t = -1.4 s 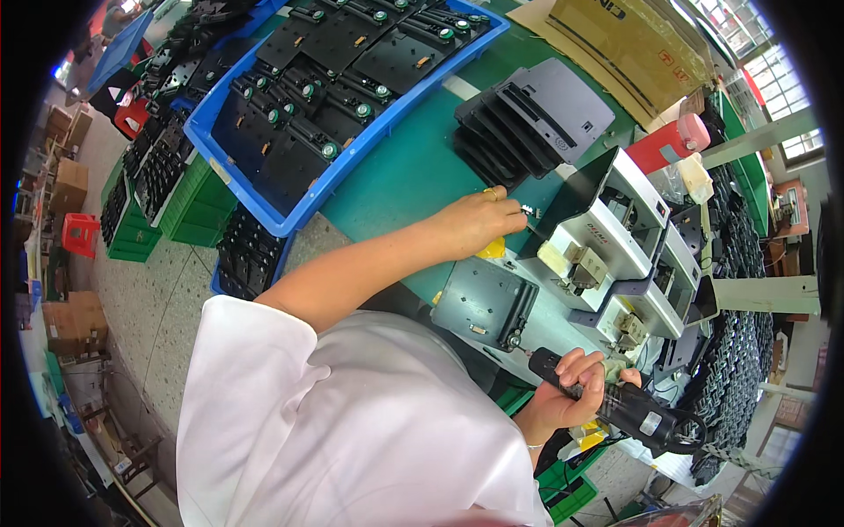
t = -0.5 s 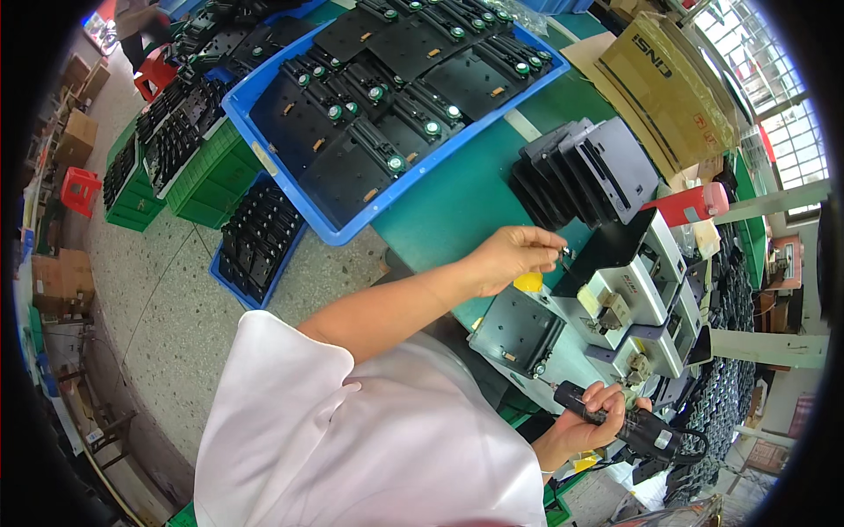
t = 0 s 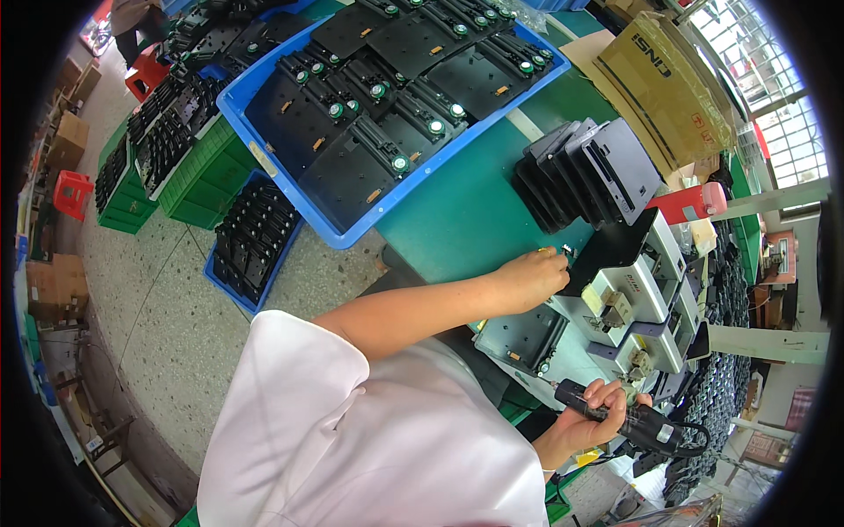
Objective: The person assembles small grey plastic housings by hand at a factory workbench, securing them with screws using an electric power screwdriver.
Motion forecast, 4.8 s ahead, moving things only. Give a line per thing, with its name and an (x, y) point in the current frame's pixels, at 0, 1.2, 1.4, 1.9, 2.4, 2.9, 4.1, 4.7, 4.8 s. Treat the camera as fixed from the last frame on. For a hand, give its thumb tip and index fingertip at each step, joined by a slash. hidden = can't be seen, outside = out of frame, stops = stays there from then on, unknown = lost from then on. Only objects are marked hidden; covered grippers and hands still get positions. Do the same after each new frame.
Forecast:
black electric screwdriver: (628, 419) (634, 436) (634, 433) (627, 439) (627, 430) (634, 416) (672, 420) (679, 383) (680, 382)
dark grey plastic housing: (520, 336) (520, 336) (520, 336) (513, 321) (486, 244) stops
dark grey plastic housing: hidden hidden hidden hidden hidden hidden outside (525, 333) (527, 341)
left hand: (544, 288)/(549, 286) (497, 243)/(530, 186) (480, 362)/(527, 301) (471, 352)/(510, 293) (476, 298)/(461, 227) (412, 50)/outside (402, 16)/outside (491, 372)/(557, 322) (497, 382)/(565, 337)
right hand: (623, 399)/(642, 390) (624, 415)/(643, 410) (626, 413)/(644, 410) (619, 418)/(635, 416) (620, 406)/(636, 403) (631, 398)/(648, 389) (679, 401)/(698, 402) (667, 339)/(691, 345) (669, 337)/(693, 342)

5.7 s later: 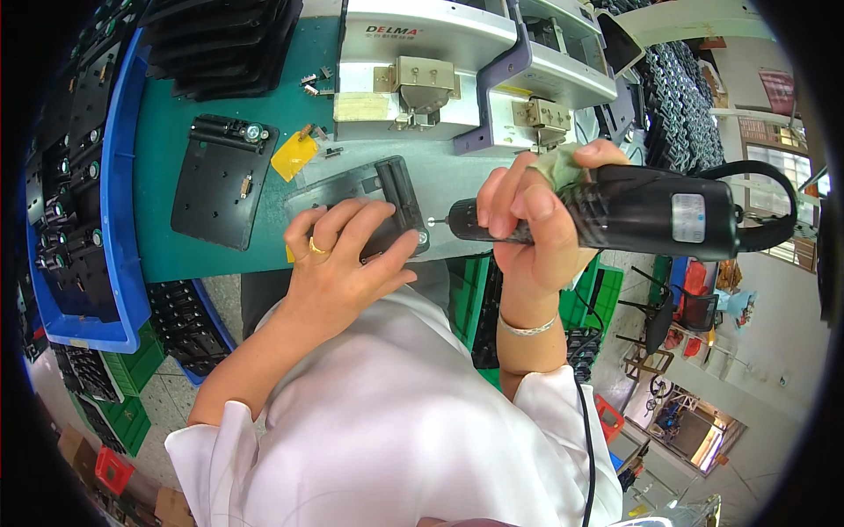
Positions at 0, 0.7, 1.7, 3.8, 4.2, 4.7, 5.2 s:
black electric screwdriver: (604, 213) (569, 249) (623, 141) (573, 267) (581, 281) (591, 291) (594, 287)
left hand: (398, 276)/(411, 240) (396, 272)/(410, 247) (392, 259)/(413, 240) (394, 263)/(413, 235) (403, 263)/(412, 232) (410, 257)/(406, 247) (408, 263)/(397, 255)
right hand: (536, 182)/(580, 134) (467, 215)/(531, 186) (533, 67)/(609, 61) (492, 248)/(555, 207) (534, 271)/(598, 224) (571, 289)/(621, 232) (583, 281)/(627, 226)

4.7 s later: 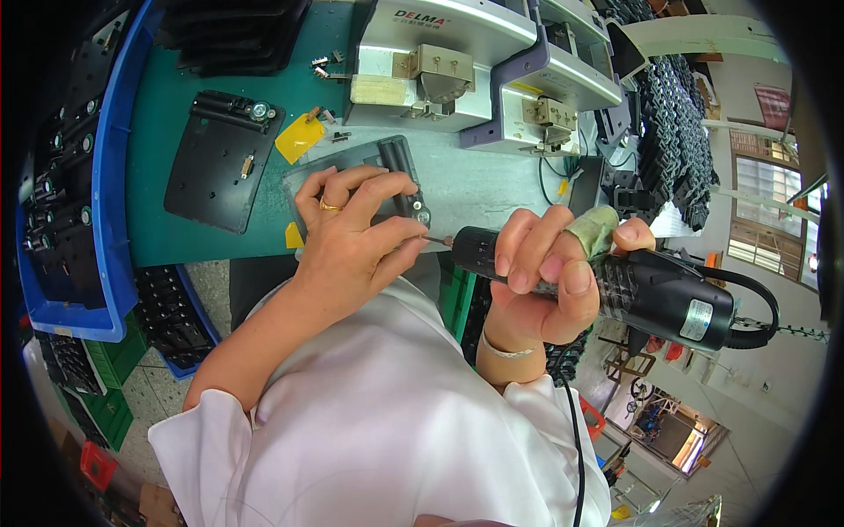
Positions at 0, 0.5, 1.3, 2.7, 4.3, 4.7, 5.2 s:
black electric screwdriver: (604, 281) (606, 277) (608, 283) (565, 293) (692, 153) (603, 240) (547, 245)
left hand: (413, 248)/(409, 237) (411, 253)/(400, 245) (415, 260)/(421, 244) (403, 251)/(414, 224) (369, 273)/(373, 236) (359, 268)/(367, 243) (358, 267)/(370, 246)
right hand: (589, 276)/(630, 227) (600, 270)/(635, 221) (577, 280)/(623, 217) (467, 239)/(534, 232) (645, 114)/(679, 102) (538, 213)/(592, 176) (430, 231)/(486, 178)

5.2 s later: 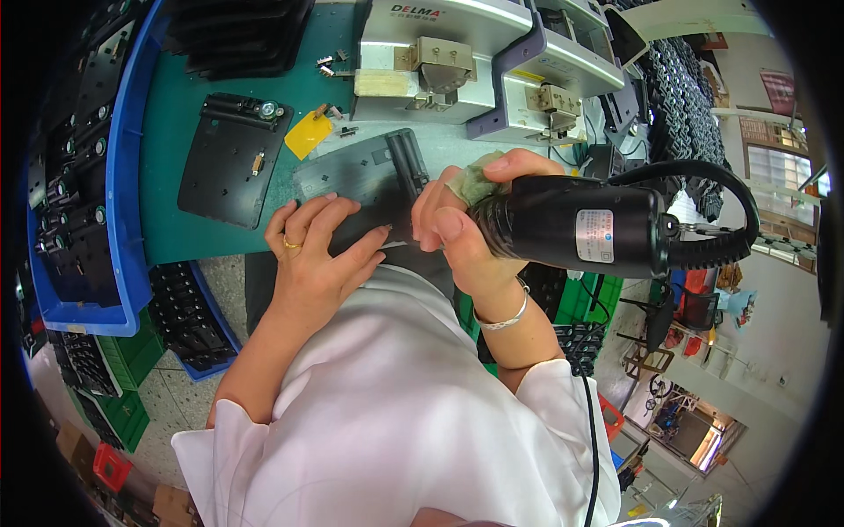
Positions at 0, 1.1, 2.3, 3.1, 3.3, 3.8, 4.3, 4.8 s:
black electric screwdriver: (554, 224) (690, 231) (642, 206) (503, 252) (496, 253) (485, 266) (573, 255) (610, 218)
dark grey plastic housing: (361, 188) (365, 188) (378, 189) (377, 188) (378, 187) (376, 188) (381, 192) (270, 231)
left hand: (370, 260)/(380, 237) (372, 256)/(366, 233) (386, 253)/(381, 230) (379, 252)/(374, 229) (379, 254)/(374, 230) (376, 257)/(372, 226) (373, 251)/(355, 187) (276, 330)/(252, 245)
right hand: (435, 214)/(489, 160) (675, 176)/(711, 180) (629, 176)/(663, 141) (422, 228)/(492, 168) (412, 230)/(487, 173) (394, 250)/(468, 207) (543, 231)/(590, 193) (588, 199)/(614, 166)

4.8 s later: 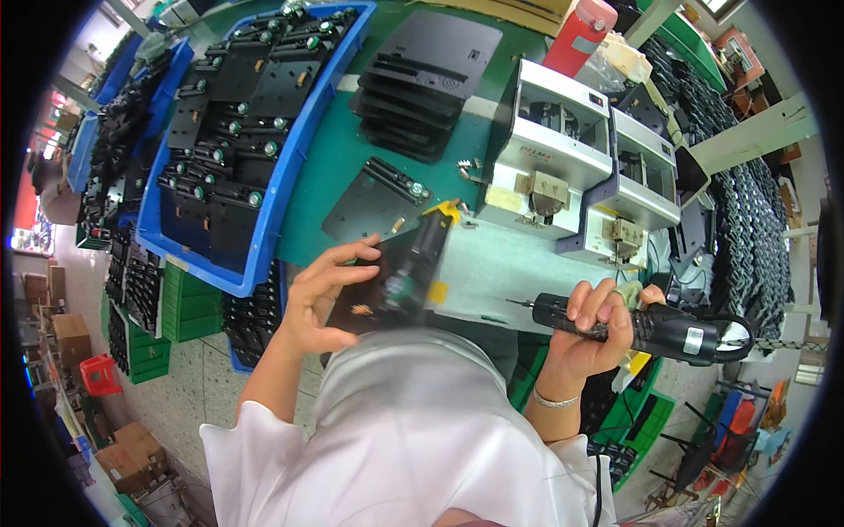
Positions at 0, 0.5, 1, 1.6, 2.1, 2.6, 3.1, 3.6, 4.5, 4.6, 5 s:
black electric screwdriver: (640, 327) (630, 316) (630, 319) (627, 311) (626, 311) (630, 317) (627, 312) (651, 330) (645, 345) stops
dark grey plastic housing: (393, 277) (347, 223) (390, 212) (375, 210) stops
dark grey plastic housing: (286, 82) (286, 82) (286, 82) (286, 82) (286, 82) (286, 82) (279, 83) (372, 245) (488, 277) stops
left hand: (376, 343)/(383, 279) (383, 235)/(350, 159) (415, 225)/(404, 170) (355, 209)/(314, 147) (318, 111)/(260, 80) (314, 113)/(265, 80) (298, 114)/(246, 78) (349, 315)/(318, 236) (463, 311)/(487, 307) (464, 305)/(485, 309) (471, 313)/(474, 307)
right hand: (625, 310)/(651, 287) (607, 296)/(631, 278) (603, 299)/(632, 283) (605, 293)/(628, 273) (602, 286)/(627, 271) (611, 295)/(636, 280) (606, 292)/(631, 276) (638, 311)/(662, 293) (639, 329)/(665, 309) (638, 326)/(664, 308) (629, 320)/(655, 303)

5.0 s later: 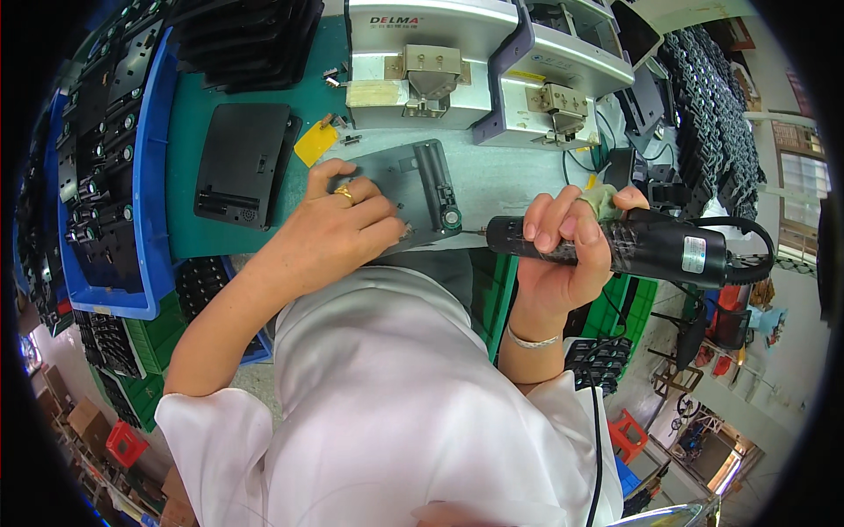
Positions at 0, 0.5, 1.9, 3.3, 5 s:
black electric screwdriver: (617, 245) (624, 208) (629, 179) (630, 238) (592, 217)
left hand: (388, 245)/(387, 238) (410, 244)/(406, 233) (401, 238)/(394, 237) (450, 231)/(451, 216) (427, 252)/(449, 224)
right hand: (593, 221)/(625, 192) (583, 157)/(642, 138) (573, 136)/(630, 99) (604, 203)/(650, 174) (526, 179)/(593, 156)

